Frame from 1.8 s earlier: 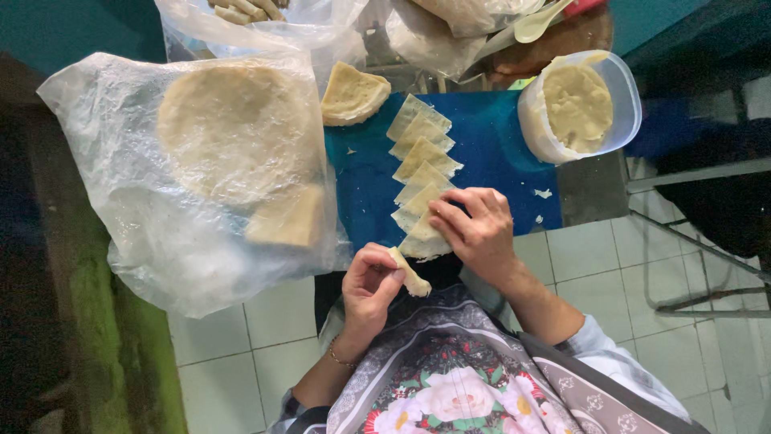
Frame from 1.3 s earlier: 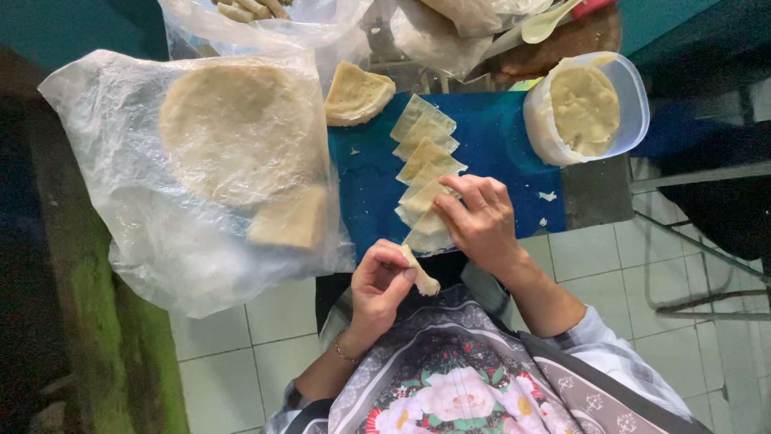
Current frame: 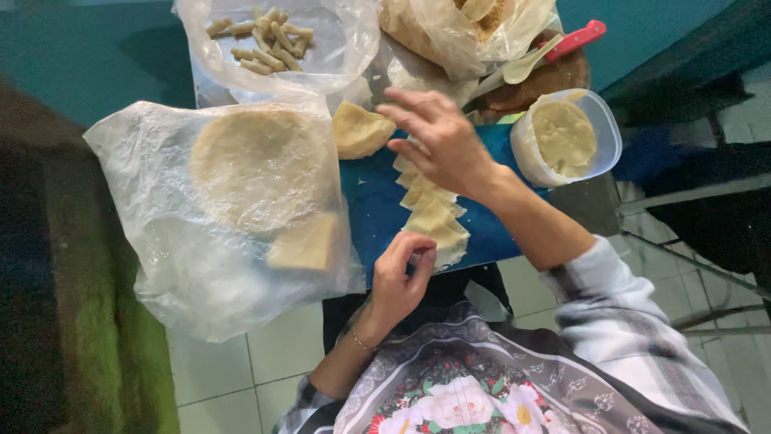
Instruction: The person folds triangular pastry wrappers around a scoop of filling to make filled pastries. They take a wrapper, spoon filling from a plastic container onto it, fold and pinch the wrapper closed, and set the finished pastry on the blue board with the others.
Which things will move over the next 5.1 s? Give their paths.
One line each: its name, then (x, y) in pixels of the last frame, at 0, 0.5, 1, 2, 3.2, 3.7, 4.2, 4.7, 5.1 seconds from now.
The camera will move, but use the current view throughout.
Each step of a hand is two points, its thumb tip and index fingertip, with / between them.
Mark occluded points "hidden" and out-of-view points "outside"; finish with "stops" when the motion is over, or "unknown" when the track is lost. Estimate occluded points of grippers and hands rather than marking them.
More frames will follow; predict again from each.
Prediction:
right hand: (397, 154)/(388, 111) (556, 192)/(561, 177) (546, 193)/(567, 171) (474, 197)/(424, 210) (463, 140)/(419, 128) (462, 128)/(425, 121) (453, 142)/(418, 135) (475, 222)/(432, 222) (465, 176)/(425, 172)

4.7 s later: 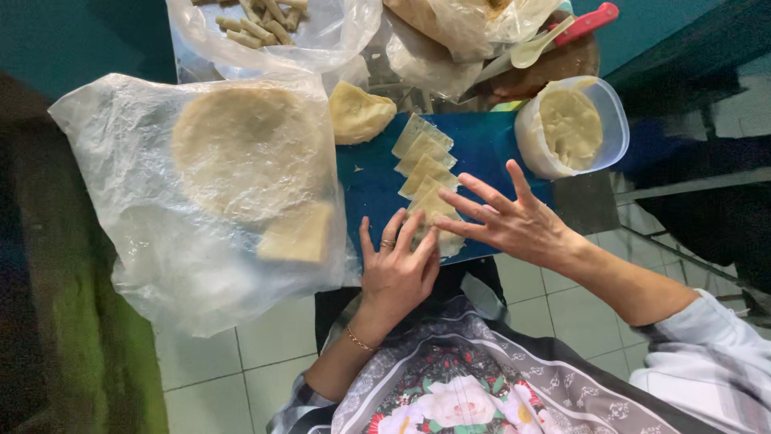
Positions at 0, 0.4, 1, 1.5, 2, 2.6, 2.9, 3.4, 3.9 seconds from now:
right hand: (475, 214)/(432, 213) (466, 166)/(424, 160) (530, 159)/(550, 103) (533, 207)/(578, 162) (584, 199)/(596, 152) (572, 208)/(596, 163) (608, 187)/(597, 147) (579, 222)/(571, 177) (561, 224)/(567, 182)

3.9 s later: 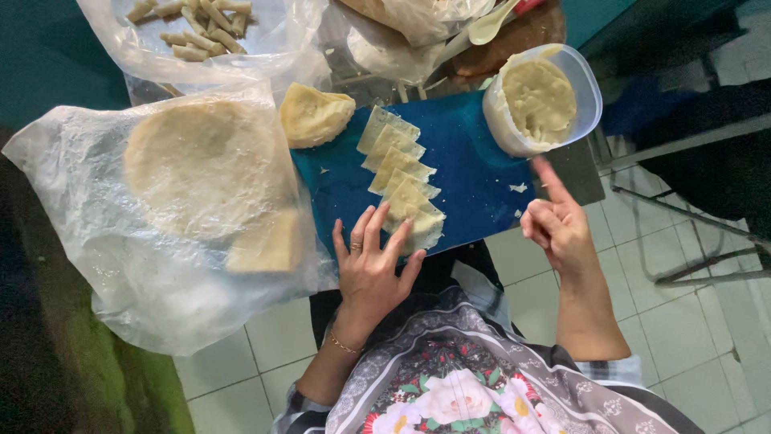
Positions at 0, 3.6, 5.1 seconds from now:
left hand: (421, 252)/(407, 224) (407, 250)/(399, 232) (419, 259)/(421, 234)
right hand: (539, 203)/(544, 157) outside (454, 213)/(450, 207)

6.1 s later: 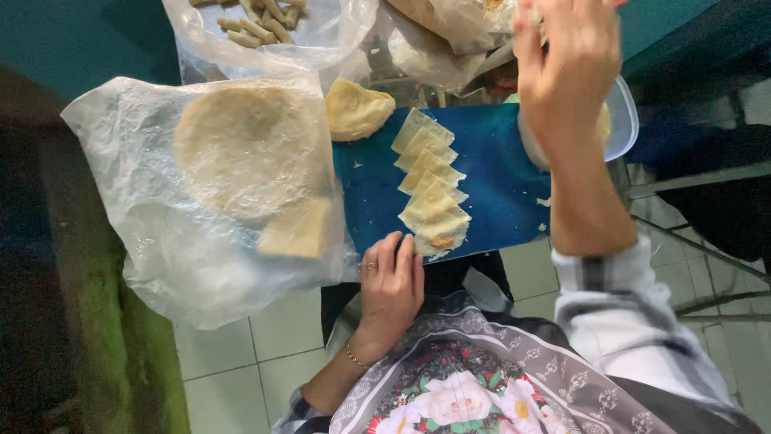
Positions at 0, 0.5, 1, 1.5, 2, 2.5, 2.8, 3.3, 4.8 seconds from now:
left hand: (418, 257)/(409, 237) (422, 255)/(413, 250) (431, 255)/(420, 245) (436, 251)/(437, 241) (430, 262)/(438, 246) (427, 263)/(437, 248) (425, 249)/(434, 239) (436, 250)/(439, 239) (440, 261)/(440, 251)

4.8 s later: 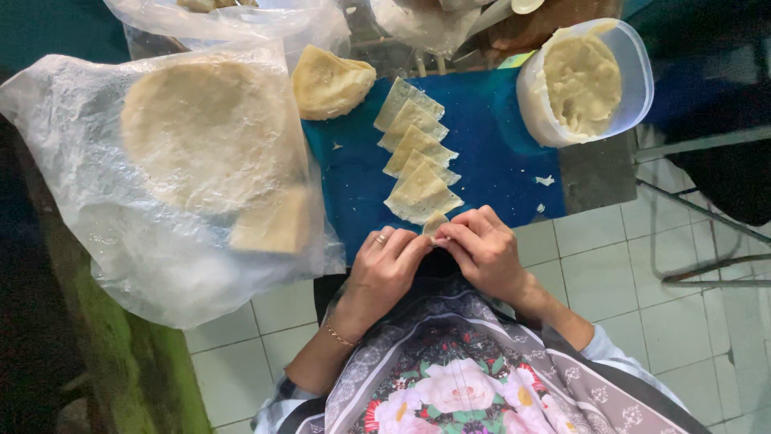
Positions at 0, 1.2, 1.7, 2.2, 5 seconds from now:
left hand: (429, 249)/(428, 239) (430, 249)/(425, 239) (424, 250)/(421, 234) (422, 241)/(416, 243) (422, 243)/(413, 248)

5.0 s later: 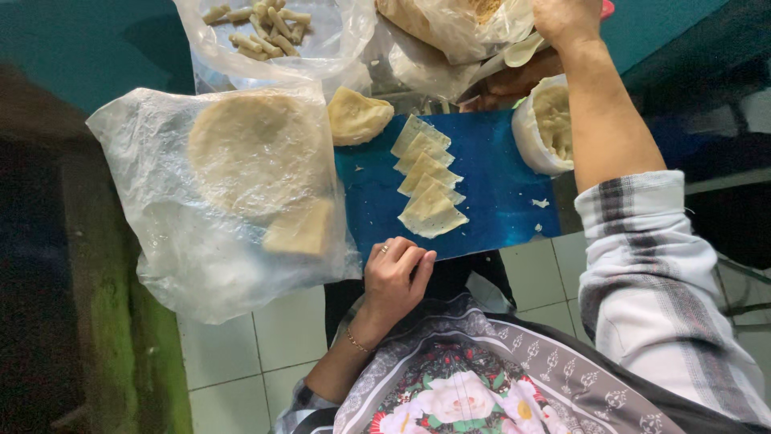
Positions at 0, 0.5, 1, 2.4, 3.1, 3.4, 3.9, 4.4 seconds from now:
small plastic filling spoon: hidden (468, 118) (442, 219) hidden hidden hidden hidden hidden
left hand: (432, 253)/(424, 258) (427, 249)/(425, 241) (421, 242)/(415, 235) (409, 236)/(401, 224) (414, 233)/(405, 234) (419, 233)/(410, 231) (426, 237)/(421, 229) (428, 243)/(425, 234)

